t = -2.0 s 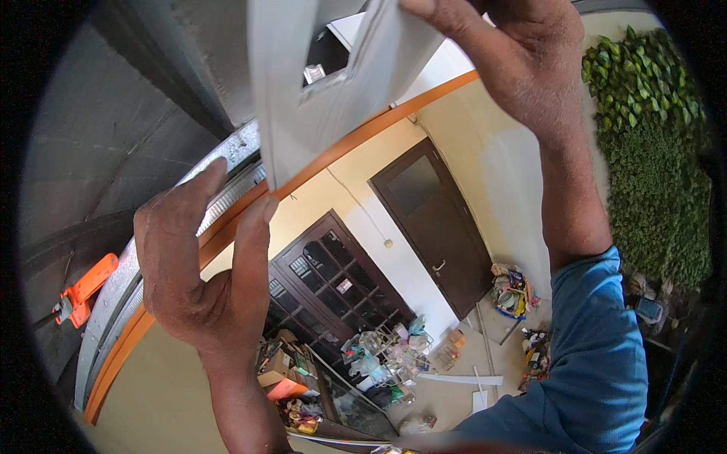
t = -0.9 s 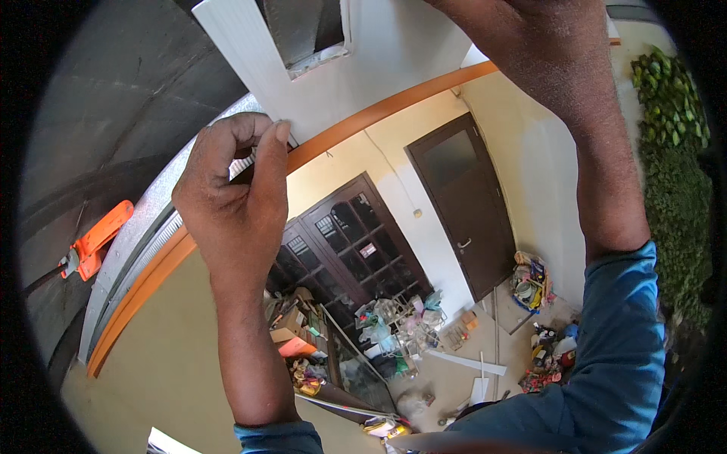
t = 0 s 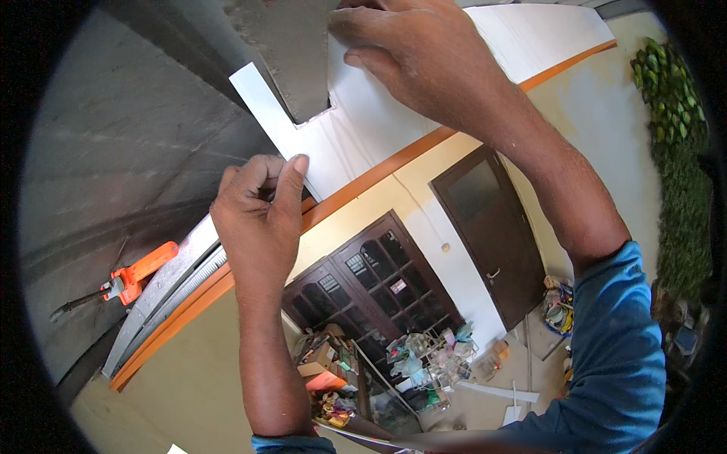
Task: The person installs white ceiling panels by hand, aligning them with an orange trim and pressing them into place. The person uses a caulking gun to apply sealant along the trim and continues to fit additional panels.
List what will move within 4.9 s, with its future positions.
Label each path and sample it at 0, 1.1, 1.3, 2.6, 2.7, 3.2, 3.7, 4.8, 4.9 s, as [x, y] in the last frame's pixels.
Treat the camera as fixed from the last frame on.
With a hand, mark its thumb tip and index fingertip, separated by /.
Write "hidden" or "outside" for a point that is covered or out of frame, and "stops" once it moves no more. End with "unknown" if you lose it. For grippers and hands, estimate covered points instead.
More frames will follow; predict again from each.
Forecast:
white notched ceiling panel: [358, 127] [370, 113] [373, 112] [361, 112] [362, 113] [364, 107] [356, 115] [350, 111] [347, 106]
left hand: [301, 167]/[294, 181] [298, 163]/[278, 154] [301, 166]/[280, 156] [290, 152]/[279, 152] [290, 153]/[278, 151] [289, 153]/[278, 157] [292, 153]/[276, 162] [277, 150]/[267, 163] [277, 145]/[266, 162]
right hand: [355, 50]/[334, 21] [418, 39]/[403, 34] [411, 29]/[405, 30] [386, 53]/[391, 46] [391, 51]/[396, 46] [392, 64]/[395, 43] [384, 71]/[392, 60] [398, 70]/[399, 82] [395, 73]/[399, 88]

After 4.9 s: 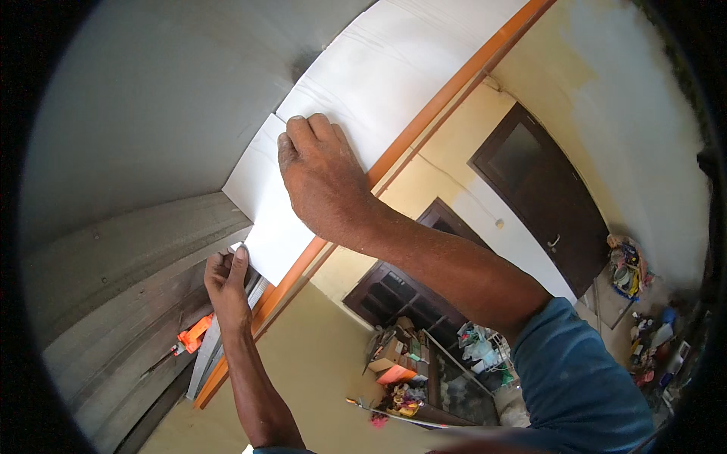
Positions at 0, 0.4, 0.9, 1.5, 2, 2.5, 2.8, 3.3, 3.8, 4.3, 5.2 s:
white notched ceiling panel: [273, 204] [266, 207] [269, 205] [279, 200] [283, 205] [278, 201] [276, 200] [290, 191] [293, 177] [295, 178] [269, 205]
left hand: [241, 248]/[241, 258] [239, 247]/[240, 255] [244, 248]/[244, 255] [244, 245]/[245, 260] [252, 243]/[251, 257] [260, 256]/[248, 256] [259, 254]/[247, 259] [253, 253]/[247, 262] [246, 247]/[244, 267] [235, 240]/[237, 250] [236, 233]/[236, 247]
right hand: [289, 165]/[302, 174] [287, 142]/[294, 135] [286, 147]/[293, 151] [291, 147]/[302, 150] [305, 166]/[304, 142] [288, 260]/[293, 181] [285, 265]/[290, 183] [286, 296]/[274, 270] [275, 288]/[277, 280] [277, 283]/[281, 274] [270, 203]/[269, 200]

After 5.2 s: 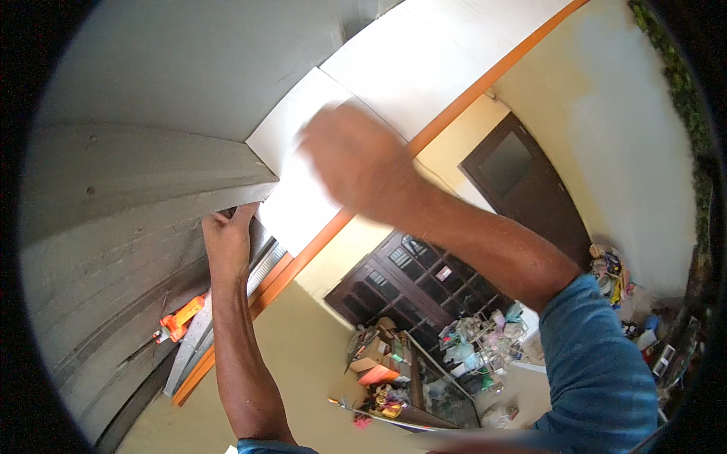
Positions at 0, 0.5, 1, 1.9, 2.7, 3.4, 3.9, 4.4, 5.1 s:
white notched ceiling panel: [295, 165] [327, 152] [323, 155] [317, 160] [312, 164] [320, 160] stops
left hand: [246, 199]/[242, 215] [259, 196]/[261, 208] [257, 194]/[258, 198] [256, 199]/[249, 193] [249, 201]/[235, 194] [269, 234]/[242, 227] [286, 243]/[281, 254] [288, 238]/[286, 238] [290, 238]/[289, 245]
right hand: [308, 154]/[308, 151] [359, 96]/[358, 85] [348, 78]/[363, 47] [342, 89]/[359, 50] [340, 78]/[355, 51] [361, 74]/[363, 45] [374, 106]/[384, 75] [382, 98]/[391, 82] [367, 120]/[373, 62]

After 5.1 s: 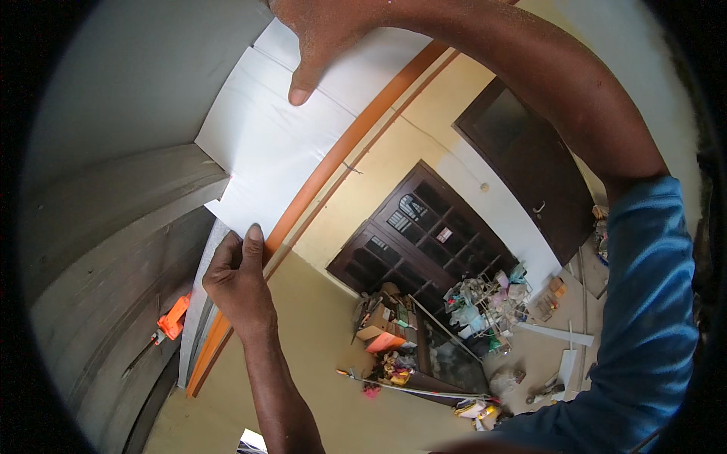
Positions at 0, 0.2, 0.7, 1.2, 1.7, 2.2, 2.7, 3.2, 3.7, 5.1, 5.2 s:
white notched ceiling panel: [270, 145] [268, 147] [270, 144] [269, 143] [280, 142] [258, 126] [273, 122] [274, 117] [274, 117] [281, 125] [279, 119]
left hand: [255, 229]/[257, 236] [247, 231]/[257, 239] [242, 231]/[258, 239] [244, 230]/[260, 235] [253, 230]/[264, 242] [250, 227]/[265, 246] [200, 227]/[213, 240] [221, 219]/[215, 256] [225, 218]/[216, 254] [240, 238]/[227, 249] [241, 233]/[228, 247]
right hand: [311, 96]/[315, 30] [314, 90]/[310, 16] [314, 81]/[307, 15] [292, 78]/[312, 15] [284, 15]/outside [282, 210]/[258, 207] [261, 249]/[263, 235] [264, 245]/[265, 231] [259, 248]/[258, 237] [273, 267]/[274, 252] [273, 266]/[272, 253]

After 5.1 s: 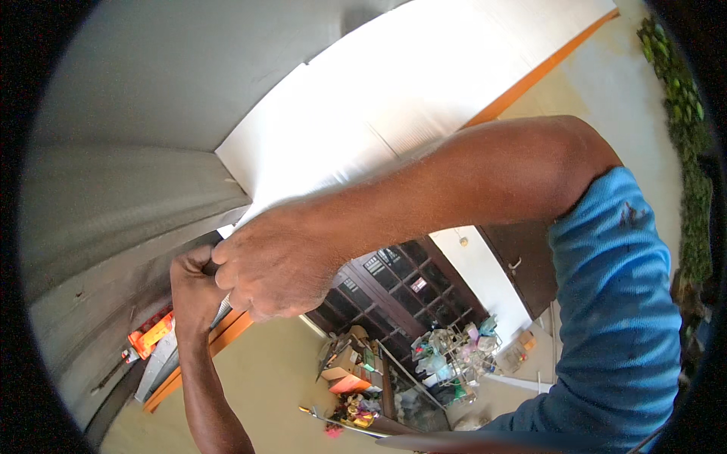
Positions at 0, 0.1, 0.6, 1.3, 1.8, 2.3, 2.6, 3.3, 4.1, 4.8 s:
white notched ceiling panel: [304, 153] [305, 147] [289, 169] [306, 166] [308, 165] [311, 165] [309, 166] [273, 155] [297, 166] [302, 170]
left hand: [238, 265]/[223, 274] [241, 260]/[224, 273] [250, 255]/[220, 278] [250, 253]/[223, 275] [253, 251]/[225, 275] [254, 249]/[222, 277] [253, 250]/[216, 276] [248, 256]/[214, 279] stops
right hand: [277, 304]/[279, 287] [278, 303]/[278, 289] [350, 226]/[317, 137] [356, 35]/[363, 27] [359, 26]/[364, 32] [366, 30]/[360, 22] [340, 46]/[355, 33] [340, 282]/[290, 184] [402, 183]/[385, 102] [411, 201]/[398, 165]

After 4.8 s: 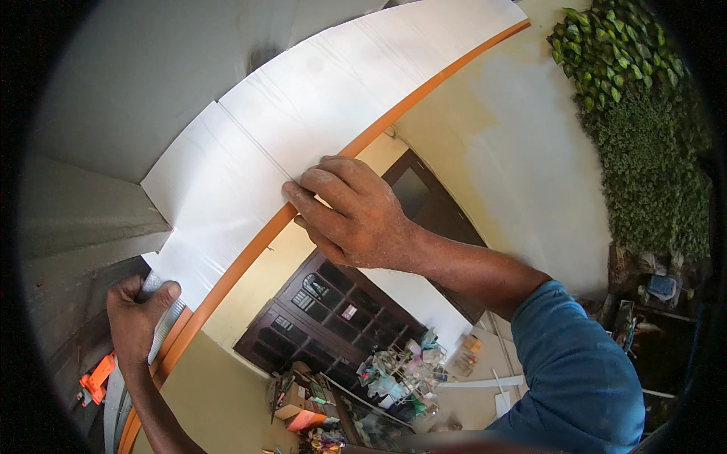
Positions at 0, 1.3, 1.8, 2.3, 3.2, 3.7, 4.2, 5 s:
left hand: [172, 288]/[144, 309] [126, 243]/[128, 241] [140, 238]/[134, 228] [152, 247]/[143, 248] [151, 249]/[138, 247] [148, 248]/[144, 249] [149, 251]/[145, 256] [153, 248]/[140, 251]
right hand: [309, 221]/[293, 189] [261, 123]/[260, 118] [221, 117]/[227, 114] [226, 116]/[238, 115] [270, 67]/[271, 56] [256, 85]/[270, 77] [247, 84]/[253, 75] [225, 115]/[236, 111]

